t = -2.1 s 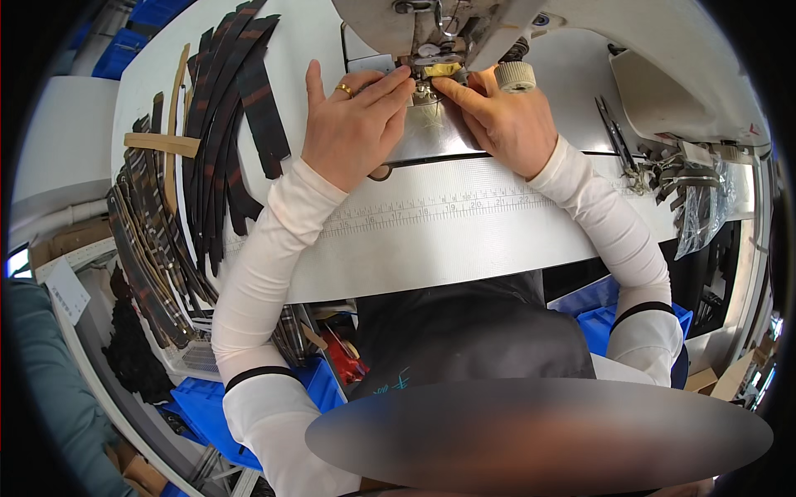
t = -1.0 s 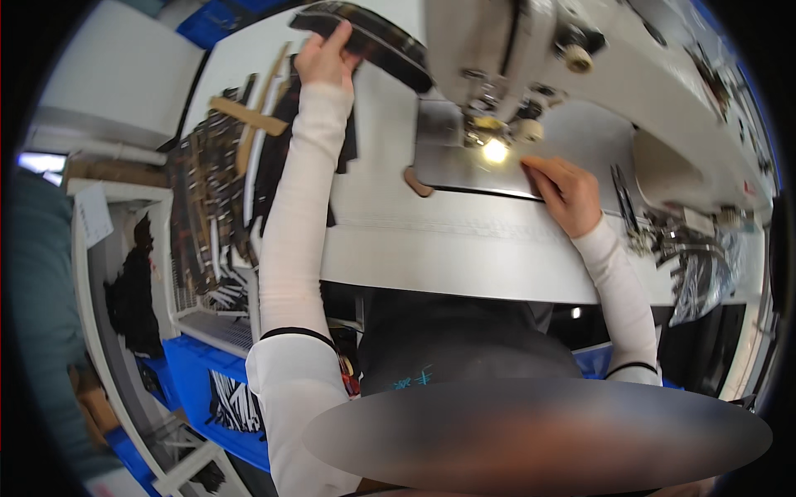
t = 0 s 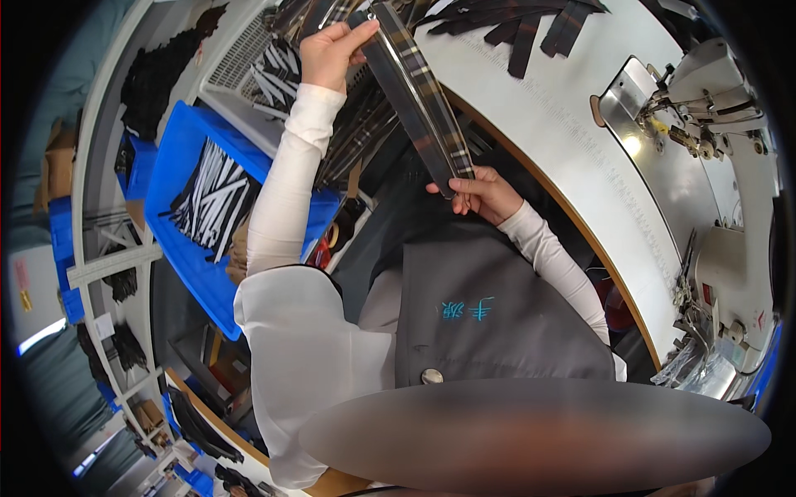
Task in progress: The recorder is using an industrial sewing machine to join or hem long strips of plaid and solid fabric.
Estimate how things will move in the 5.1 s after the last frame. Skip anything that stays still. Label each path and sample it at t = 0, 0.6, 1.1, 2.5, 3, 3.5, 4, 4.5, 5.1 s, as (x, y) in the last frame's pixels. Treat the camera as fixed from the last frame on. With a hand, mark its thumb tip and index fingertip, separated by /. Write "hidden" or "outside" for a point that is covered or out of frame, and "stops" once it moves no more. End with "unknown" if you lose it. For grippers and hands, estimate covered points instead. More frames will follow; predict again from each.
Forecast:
sewn plaid zipper panel: (417, 99) (411, 104) (359, 40) hidden hidden hidden hidden hidden hidden
tan fabric strip: outside outside outside outside outside outside outside (605, 164) (560, 139)
yellow-taped swing-away sewing guide: (677, 133) (677, 133) (677, 133) (677, 133) (677, 133) (677, 133) (661, 126) (687, 128) (687, 128)
left hand: (372, 25)/(367, 39) (372, 45)/(376, 45) (357, 42)/(360, 40) (578, 178)/(590, 163) outside outside outside (576, 199)/(595, 192) (592, 112)/(615, 94)
right hand: (454, 179)/(441, 183) (450, 179)/(435, 180) (451, 178)/(437, 170) (633, 233)/(630, 224) (624, 235)/(622, 225) (635, 218)/(632, 206) (660, 132)/(653, 132) (594, 191)/(614, 161) (687, 352)/(697, 339)

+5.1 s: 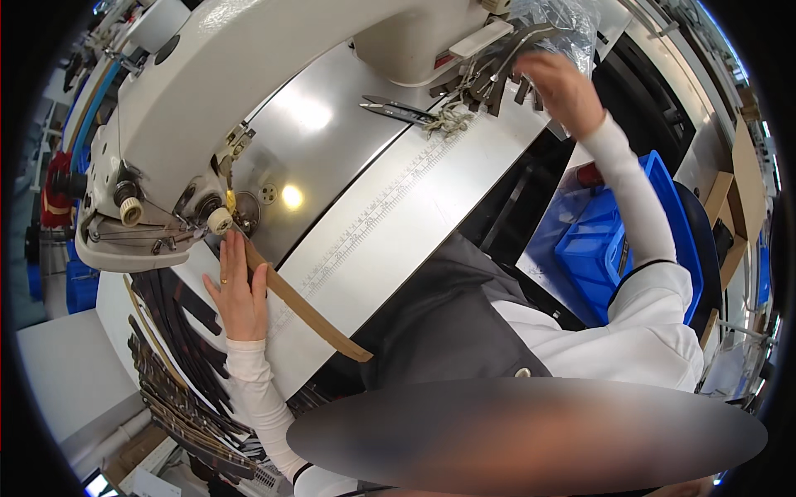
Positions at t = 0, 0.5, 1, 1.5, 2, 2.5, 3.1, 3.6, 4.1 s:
dark olive metal-tooth zipper: hidden (444, 206) (438, 287) (368, 285) (348, 259) (339, 254) (300, 264) (312, 264) (312, 263)
left hand: (260, 265)/(236, 233) (440, 280)/(407, 208) (427, 344)/(442, 325) (388, 338)/(404, 323) (296, 263)/(257, 235) (283, 250)/(258, 226) (276, 250)/(257, 230) (270, 251)/(253, 236) (272, 249)/(254, 229)
right hand: (533, 77)/(515, 63) (471, 203)/(451, 193) (444, 277)/(465, 241) (361, 256)/(319, 250) (344, 241)/(310, 235) (339, 216)/(305, 220) (277, 222)/(256, 224) (278, 225)/(262, 224) (283, 228)/(267, 224)

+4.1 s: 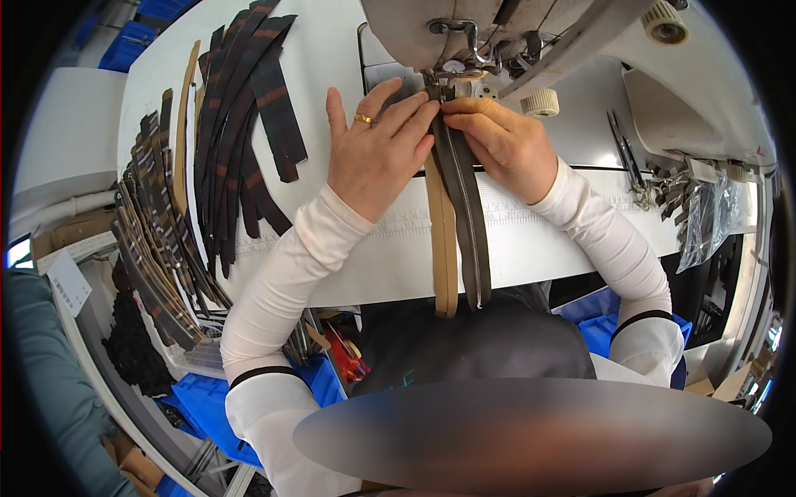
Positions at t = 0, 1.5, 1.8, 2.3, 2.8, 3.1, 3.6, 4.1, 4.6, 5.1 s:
dark plaid fabric strip: hidden hidden hidden hidden (176, 217) (156, 200) (360, 279) (408, 246) (432, 201) (431, 201)
left hand: (423, 141)/(431, 107) (183, 110)/(181, 111) (188, 106)/(186, 106) (140, 127)/(150, 128) (163, 141)/(156, 143) (139, 145)/(137, 141) (332, 307)/(348, 271) (402, 176)/(421, 139) (409, 131)/(439, 106) (414, 131)/(432, 111)
right hand: (463, 136)/(456, 118) (457, 154)/(440, 117) (460, 155)/(446, 117) unknown

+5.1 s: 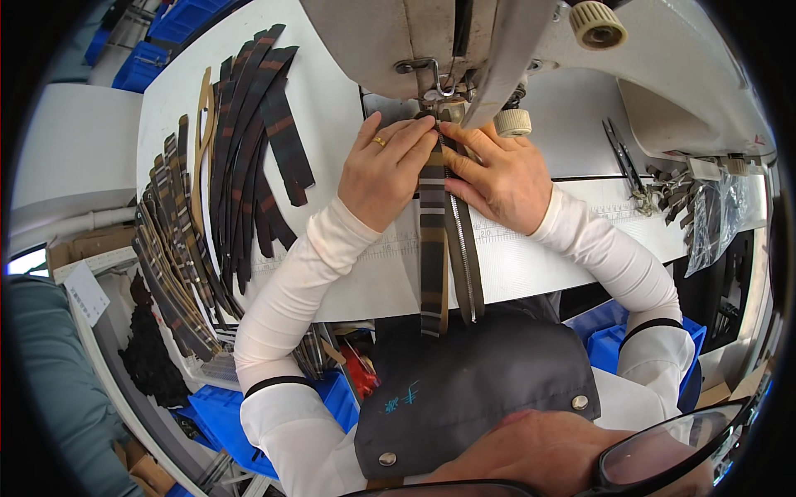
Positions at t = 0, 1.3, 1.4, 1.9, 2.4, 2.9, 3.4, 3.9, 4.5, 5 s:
tan fabric strip: (445, 242) (431, 240) (432, 241) (430, 239) (430, 241) (428, 240) hidden hidden (448, 255) (448, 254)
left hand: (414, 154)/(429, 134) (414, 170)/(432, 131) (414, 170)/(435, 132) (414, 165)/(437, 125) (421, 165)/(440, 126) (417, 163)/(437, 128) (397, 156)/(424, 142) (407, 160)/(429, 147) (419, 176)/(429, 145) (423, 173)/(431, 140)
right hand: (451, 186)/(450, 154) (457, 171)/(448, 134) (457, 164)/(448, 124) (456, 160)/(452, 121) (451, 95)/(455, 82) (474, 116)/(472, 96) (477, 134)/(460, 105) (476, 136)/(470, 116) (470, 146)/(449, 124) (471, 140)/(452, 118)

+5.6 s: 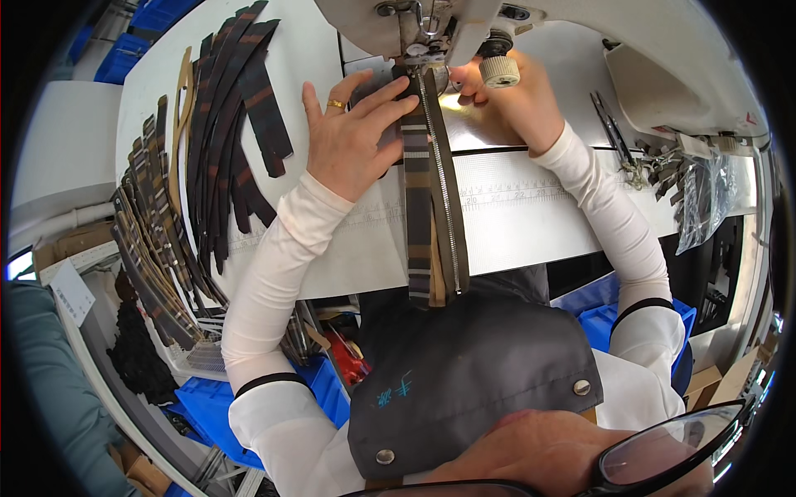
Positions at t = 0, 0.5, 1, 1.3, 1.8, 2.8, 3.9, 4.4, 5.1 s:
dark olive metal-tooth zipper: (445, 176) (446, 177) (446, 175) (447, 174) (446, 168) (446, 173) (449, 184) (443, 192) (440, 178)
left hand: (392, 137)/(412, 103) (397, 135)/(413, 101) (397, 133)/(413, 97) (395, 129)/(412, 95) (396, 124)/(412, 90) (400, 247)/(429, 219) (430, 263)/(430, 252) (433, 263)/(428, 253) (402, 246)/(422, 236)
right hand: (460, 70)/(453, 59) (441, 63)/(438, 74) (442, 64)/(437, 69) (444, 66)/(439, 69) (444, 66)/(439, 69) (477, 270)/(463, 255) (473, 285)/(470, 279) (453, 293)/(453, 288) (470, 277)/(448, 256)

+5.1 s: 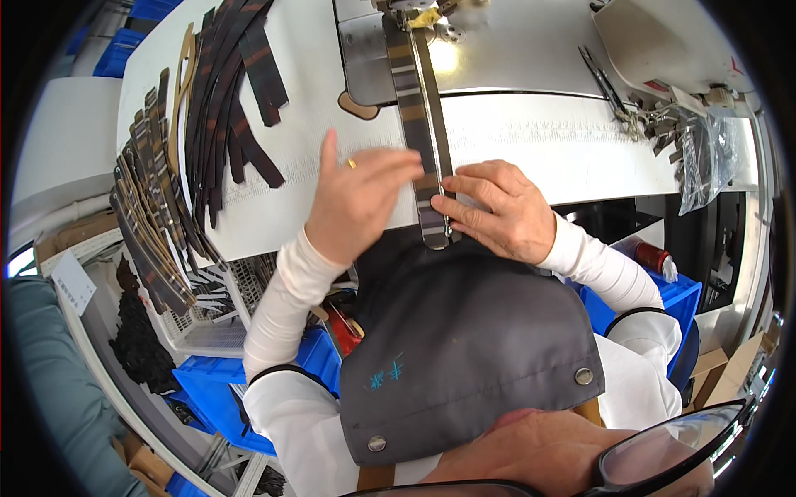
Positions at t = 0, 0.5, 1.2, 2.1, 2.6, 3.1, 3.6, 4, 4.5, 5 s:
dark olive metal-tooth zipper: (433, 127) (434, 129) (434, 128) (429, 97) (424, 70) (419, 48) (418, 47) (413, 45) stops
dark plaid fabric strip: (417, 128) (418, 133) (417, 131) (412, 100) (408, 74) (407, 52) (406, 47) (402, 40) stops
left hand: (395, 190)/(416, 179) (420, 75)/(427, 49) (408, 100)/(399, 58) (397, 79)/(399, 56) (397, 83)/(397, 59) (401, 84)/(399, 58) (404, 88)/(400, 50) (403, 85)/(400, 52) (394, 76)/(405, 59) (392, 63)/(404, 47)
right hand: (466, 224)/(442, 198) (464, 227)/(441, 204) (471, 229)/(441, 212) (454, 232)/(442, 186) (455, 185)/(433, 150) (448, 145)/(431, 114) (440, 108)/(419, 78) (431, 84)/(413, 57) (439, 79)/(417, 60) (441, 72)/(414, 49)

